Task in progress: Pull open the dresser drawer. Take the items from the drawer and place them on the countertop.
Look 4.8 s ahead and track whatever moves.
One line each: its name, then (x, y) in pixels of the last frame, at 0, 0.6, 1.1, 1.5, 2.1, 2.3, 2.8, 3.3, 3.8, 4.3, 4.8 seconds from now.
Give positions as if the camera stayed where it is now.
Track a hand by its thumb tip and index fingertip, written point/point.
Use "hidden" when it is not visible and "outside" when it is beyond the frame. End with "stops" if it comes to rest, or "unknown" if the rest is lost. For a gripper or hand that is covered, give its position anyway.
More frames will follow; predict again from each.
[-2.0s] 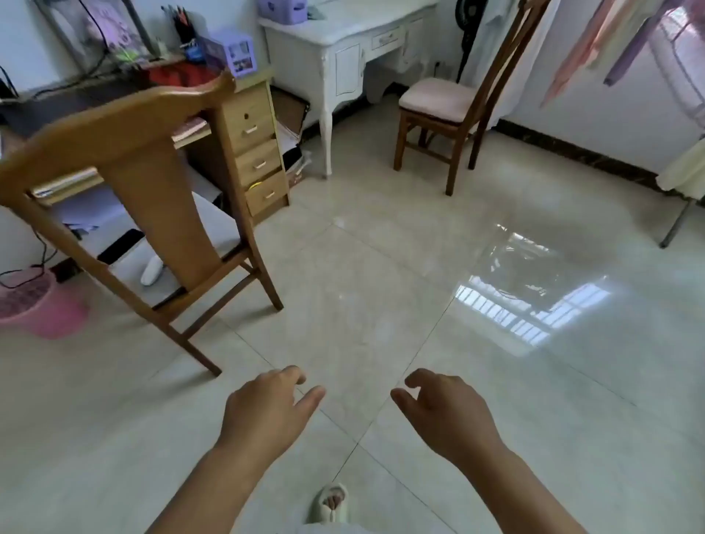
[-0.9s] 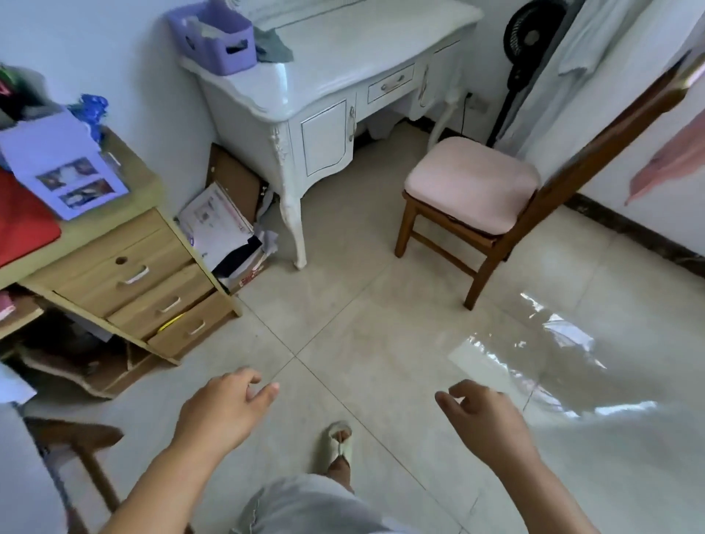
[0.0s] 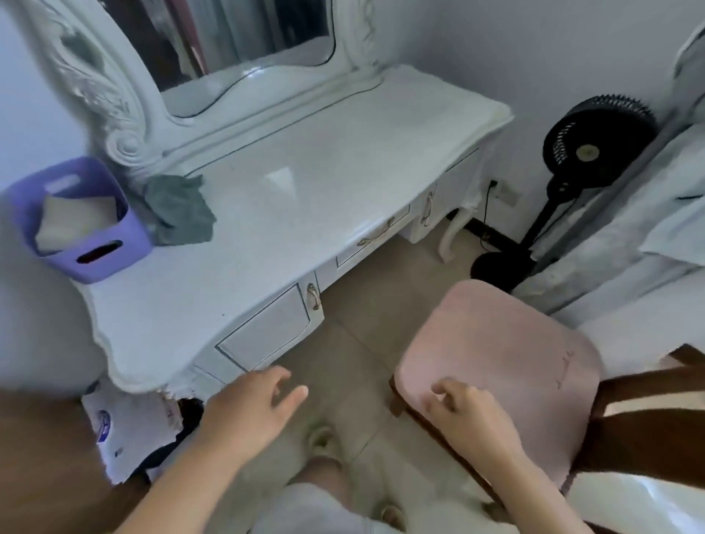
white dresser drawer: (372, 236) (372, 236) (372, 236) (372, 236) (372, 236) (372, 236) (373, 231) (395, 230) (402, 233) (423, 251) (436, 265)
left hand: (307, 381)/(296, 365) (301, 182)/(294, 186) (327, 150)/(316, 157) (344, 157)/(334, 162) (380, 208)/(367, 210) (398, 238)/(381, 241) (392, 232)/(375, 221) (414, 228)/(407, 234) (401, 222)/(388, 227) (420, 236)/(406, 242) (441, 256)/(434, 275)
right hand: (423, 389)/(429, 388) (359, 186)/(365, 193) (359, 133)/(358, 140) (366, 136)/(363, 142) (405, 181)/(404, 178) (417, 214)/(413, 211) (399, 228)/(393, 223) (418, 213)/(414, 217) (416, 207)/(414, 207) (441, 226)/(443, 227) (457, 250)/(474, 244)

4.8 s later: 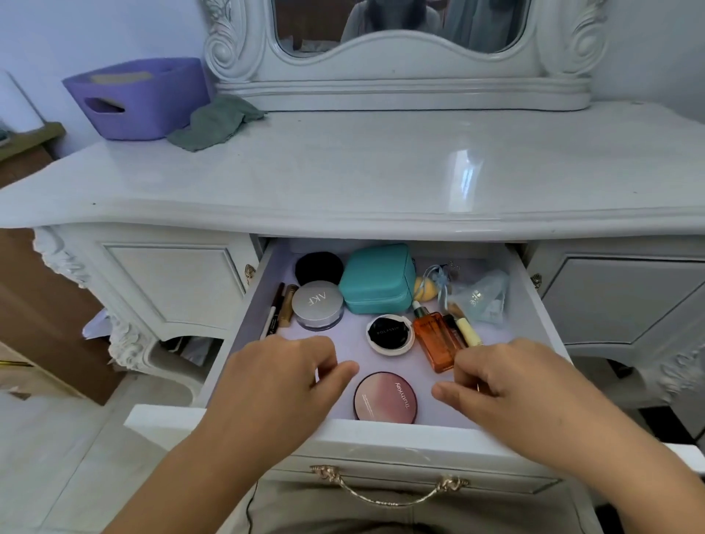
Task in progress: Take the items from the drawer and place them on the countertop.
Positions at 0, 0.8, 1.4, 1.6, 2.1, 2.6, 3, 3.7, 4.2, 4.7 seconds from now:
white dresser drawer: (386, 380) (392, 339) stops
teal jewelry box: (378, 279) (378, 279) (381, 270) (386, 278) (385, 275) (392, 276) (394, 288) (371, 293) (381, 239) (293, 130)
orange dropper bottle: (435, 339) (435, 339) (435, 339) (435, 339) (435, 339) (441, 348) (446, 362) (448, 386) (462, 312) (377, 146)
left hand: (363, 354)/(324, 377) (368, 302)/(366, 270) (389, 316)/(400, 297) (385, 328)/(391, 312) (394, 301)/(368, 273) (414, 313)/(388, 265) (408, 328)/(390, 279) (375, 348)/(384, 272) (385, 290)/(389, 214) (313, 164)/(288, 112)
right hand: (422, 377)/(480, 401) (420, 308)/(432, 312) (434, 326)/(436, 323) (433, 336)/(434, 330) (435, 355)/(432, 331) (439, 379)/(424, 335) (444, 397)/(426, 341) (416, 378)/(412, 319) (444, 305)/(446, 287) (361, 136)/(376, 100)

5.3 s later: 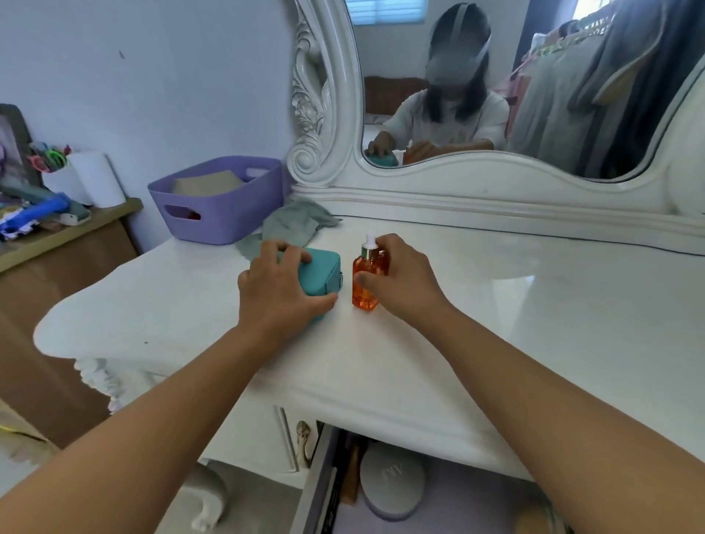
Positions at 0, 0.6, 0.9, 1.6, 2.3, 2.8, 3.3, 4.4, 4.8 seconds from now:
teal jewelry box: (311, 276) (297, 270) stops
round pink compact: outside outside outside outside outside (340, 335) (330, 315) (325, 323) (325, 323)
small white jar with black top: outside outside outside outside (584, 520) (412, 345) (377, 310) stops
round gray powder jar: (392, 480) (392, 480) (392, 480) (392, 480) (392, 480) (392, 480) (392, 480) outside outside
left hand: (332, 293)/(305, 256) (337, 336)/(322, 298) outside outside outside/(510, 499) (364, 347)/(343, 313) (343, 329)/(339, 308) outside/(451, 509) outside
right hand: (358, 271)/(368, 247) (381, 319)/(393, 275) outside/(464, 515) outside outside/(556, 504) (402, 372)/(425, 347) (399, 340)/(387, 328) outside outside

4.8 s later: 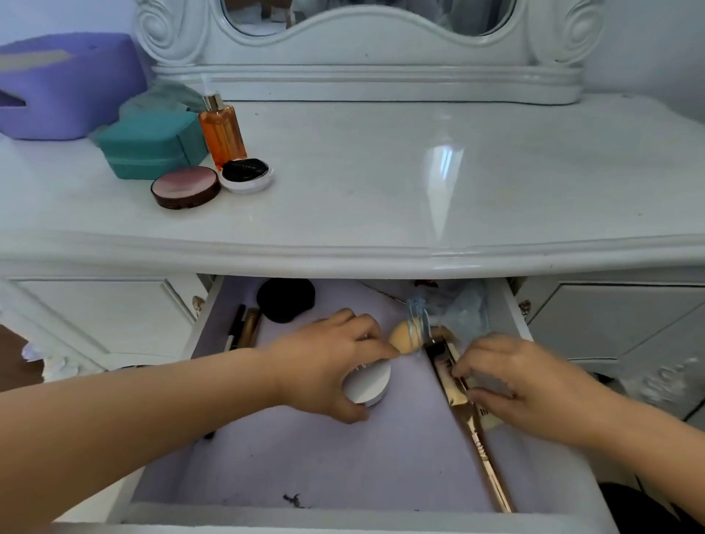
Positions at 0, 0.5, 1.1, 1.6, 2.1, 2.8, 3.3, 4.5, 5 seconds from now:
round gray powder jar: (363, 379) (367, 389) (306, 293) (296, 177) (311, 177) (300, 176) stops
rose-gold brush and cosmetic tubes: (469, 413) (471, 430) (450, 311) (351, 170) (354, 187) (352, 180) stops
beige makeup sponge: (408, 336) (408, 336) (408, 336) (408, 336) (408, 336) (408, 336) (415, 332) (349, 389) (412, 192)
light blue mesh pouch: (457, 315) (457, 315) (457, 315) (457, 315) (457, 315) (457, 315) (457, 315) (422, 399) (493, 235)
left hand: (371, 407)/(403, 346) (371, 423)/(407, 357) (322, 333)/(345, 236) (315, 194)/(307, 126) (330, 183)/(323, 146) (380, 290)/(387, 279) (411, 349)/(428, 321) (352, 407)/(375, 381) (429, 218)/(442, 161)
right hand: (460, 391)/(446, 375) (456, 427)/(432, 396) (409, 293)/(381, 231) (344, 144)/(319, 111) (346, 157)/(342, 152) (452, 277)/(440, 253) (449, 365)/(437, 337) (421, 422)/(409, 370) (455, 277)/(475, 226)

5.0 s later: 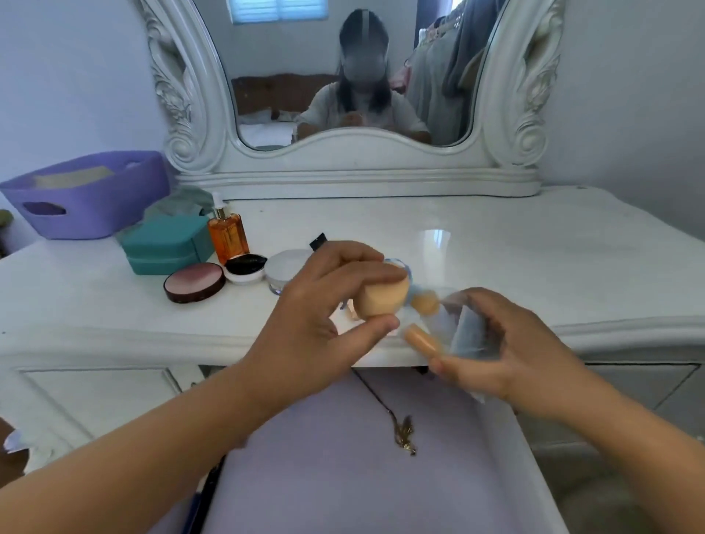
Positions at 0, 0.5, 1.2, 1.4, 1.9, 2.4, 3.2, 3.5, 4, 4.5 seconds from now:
beige makeup sponge: (381, 294) (377, 248) (368, 253) stops
light blue mesh pouch: (454, 328) (423, 239) (417, 257) stops
round black compact: (283, 381) (283, 381) (283, 381) (283, 381) (283, 381) (282, 378) (303, 474) (296, 487) (321, 473) (332, 452)
left hand: (395, 317)/(402, 272) (390, 252)/(385, 229) (382, 297)/(384, 283) (390, 425)/(393, 417) (370, 420)/(388, 394) (297, 413)/(306, 381) (310, 513)/(326, 457) (315, 529)/(324, 468) (339, 518)/(346, 441) (349, 490)/(352, 420)
right hand: (423, 368)/(437, 320) (393, 254)/(424, 240) (430, 286)/(443, 250) (433, 389)/(428, 364) (426, 450)/(418, 437) (379, 459)/(372, 441) (376, 508)/(365, 478) (377, 517)/(369, 495) (397, 456)/(397, 426) (382, 404)/(398, 363)

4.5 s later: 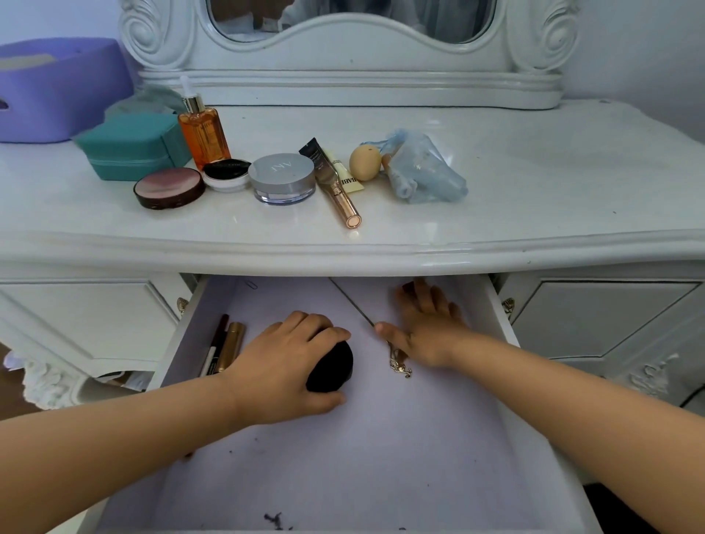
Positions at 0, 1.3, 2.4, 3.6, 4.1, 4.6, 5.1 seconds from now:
round black compact: (325, 363) (311, 369) (335, 343) (500, 179) (486, 175) stops
gold hairpin with ornament: (377, 328) (379, 381) (413, 357) (526, 176) (530, 181) stops
small red hair clip: (411, 291) (403, 359) (447, 361) hidden hidden (574, 184) hidden
black and white makeup pencils: (213, 352) (213, 352) (213, 352) (213, 352) (213, 352) (213, 352) (190, 359)
left hand: (342, 397)/(345, 336) (332, 400)/(340, 334) (361, 383)/(375, 302) (523, 193)/(522, 151) (493, 183)/(489, 137) (238, 312)/(234, 313) (195, 412)/(189, 412)
right hand: (376, 323)/(394, 285) (393, 384)/(381, 333) (423, 373)/(455, 376) (523, 181)/(539, 190) (519, 169)/(530, 150) (289, 346)/(288, 314) (244, 372)/(207, 345)

